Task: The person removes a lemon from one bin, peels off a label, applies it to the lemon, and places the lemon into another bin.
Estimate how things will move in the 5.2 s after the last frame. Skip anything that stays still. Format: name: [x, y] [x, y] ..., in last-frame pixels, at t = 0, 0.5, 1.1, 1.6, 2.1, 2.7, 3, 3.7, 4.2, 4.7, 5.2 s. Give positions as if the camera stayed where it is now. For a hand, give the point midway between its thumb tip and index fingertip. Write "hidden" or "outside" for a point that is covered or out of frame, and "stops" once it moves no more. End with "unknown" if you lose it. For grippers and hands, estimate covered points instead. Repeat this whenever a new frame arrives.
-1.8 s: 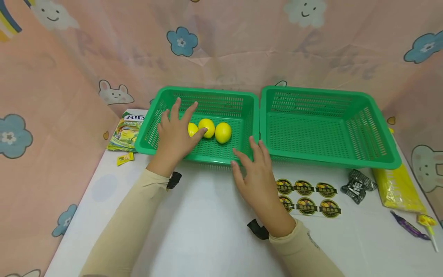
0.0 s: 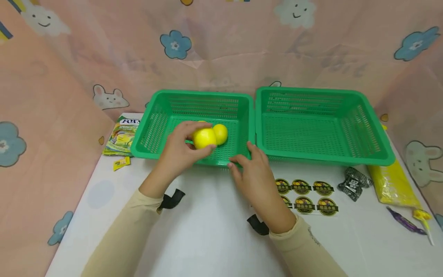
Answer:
yellow lemon: [204, 139] [220, 197] stops
white sticker sheet: [294, 195] [294, 195] [294, 195] [294, 195] [292, 195] [297, 195] [297, 195] [280, 193] [280, 194] [283, 189] [282, 186]
black and gold oval label: [259, 203] [259, 203] [259, 203] [259, 203] [263, 203] [268, 202] [269, 203] [269, 204] [270, 204] [271, 206] [295, 206]
left hand: [220, 138] [236, 195] [234, 197] [244, 193] [270, 207] [273, 193] [278, 195] [275, 195] [274, 194] [276, 195] [271, 193]
right hand: [236, 162] [237, 162] [237, 162] [282, 163] [278, 191] [283, 194] [282, 195] [282, 200] [284, 203] [287, 208] [308, 208]

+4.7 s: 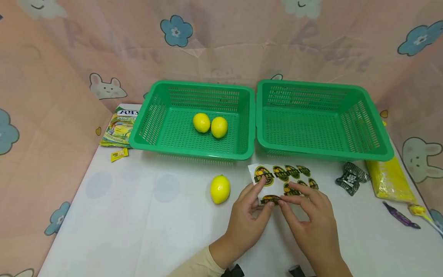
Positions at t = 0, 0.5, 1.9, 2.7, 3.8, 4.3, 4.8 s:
yellow lemon: [220, 189] [220, 189] [220, 186] [248, 185] [245, 191] [242, 186] [256, 192]
white sticker sheet: [284, 183] [283, 180] [294, 183] stops
black and gold oval label: [271, 200] [294, 200] [273, 189] [252, 191] [244, 196] [244, 187] [255, 195]
left hand: [275, 189] [271, 187] [231, 183] [246, 176] [244, 181] [242, 176] [250, 180]
right hand: [287, 202] [307, 202] [284, 188] [265, 189] [261, 186] [269, 173] [251, 191]

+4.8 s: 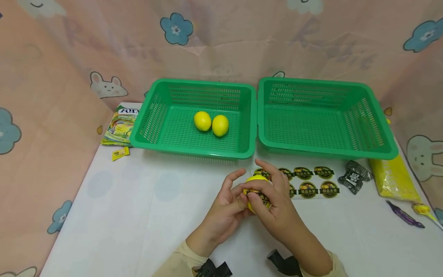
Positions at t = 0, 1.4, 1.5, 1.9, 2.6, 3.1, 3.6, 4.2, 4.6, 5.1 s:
yellow lemon: [258, 192] [250, 190] [250, 191] [250, 200] [236, 202] [237, 202] [242, 193] [296, 116] [303, 120] [303, 136]
black and gold oval label: [256, 194] [250, 190] [252, 192] [250, 201] [237, 201] [238, 201] [243, 192] [293, 112] [305, 119] hidden
left hand: [252, 180] [246, 180] [247, 182] [246, 189] [236, 193] [237, 193] [241, 185] [298, 109] [312, 113] [316, 120]
right hand: [252, 190] [253, 185] [251, 189] [255, 190] [327, 164] [356, 151] stops

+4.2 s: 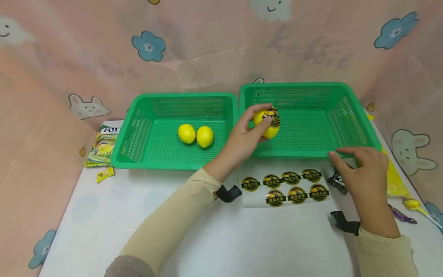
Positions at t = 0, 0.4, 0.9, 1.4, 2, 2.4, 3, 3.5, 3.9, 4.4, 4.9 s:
yellow lemon: [267, 124] [281, 125] [282, 142] stops
yellow lemon: [187, 134] [187, 134] [187, 134] [187, 134] [187, 134] [187, 134] [187, 134] [188, 135] [186, 133] [194, 119] [194, 199]
black and gold oval label: [272, 118] [288, 123] hidden hidden hidden hidden hidden hidden hidden hidden hidden
left hand: [277, 114] [294, 116] [299, 123] [281, 127] [222, 131] [201, 125] [198, 112] [202, 125] [201, 128] [208, 114] [209, 193]
right hand: [340, 153] [341, 153] [341, 154] [342, 152] [298, 138] [223, 163] [221, 167] stops

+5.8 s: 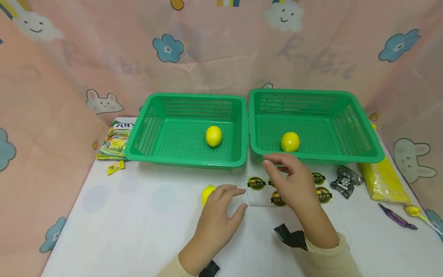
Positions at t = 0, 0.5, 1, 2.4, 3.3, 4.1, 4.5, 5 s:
white sticker sheet: [285, 190] [289, 190] [289, 193] [290, 197] [288, 212] [295, 213] stops
black and gold oval label: [256, 183] [256, 183] [260, 187] [270, 195] [308, 175] [285, 182] [281, 184] [265, 193]
left hand: [251, 197] [262, 183] [270, 184] [274, 193] [269, 193] [246, 188] [224, 189] [220, 191]
right hand: [268, 160] [281, 183] [279, 186] [285, 193] [321, 181] [298, 185] [293, 186] [276, 194]

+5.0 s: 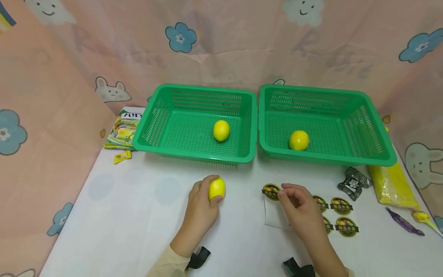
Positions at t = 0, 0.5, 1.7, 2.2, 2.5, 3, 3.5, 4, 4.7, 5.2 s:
yellow lemon: [216, 189] [238, 188] [243, 194] [253, 202] [249, 195] [253, 194] [256, 190] [261, 198] [255, 193] [254, 187]
black and gold oval label: [273, 192] [251, 193] [247, 193] [255, 200] [251, 194] [257, 191] [258, 188] [264, 196] [258, 192] [256, 184]
left hand: [226, 187] [241, 185] [246, 184] [254, 191] [251, 186] [256, 185] [259, 181] [265, 190] [261, 188] [260, 180]
right hand: [283, 193] [265, 192] [259, 190] [252, 196] [255, 181] [258, 185] [267, 177] [266, 185] [331, 151] [341, 156]

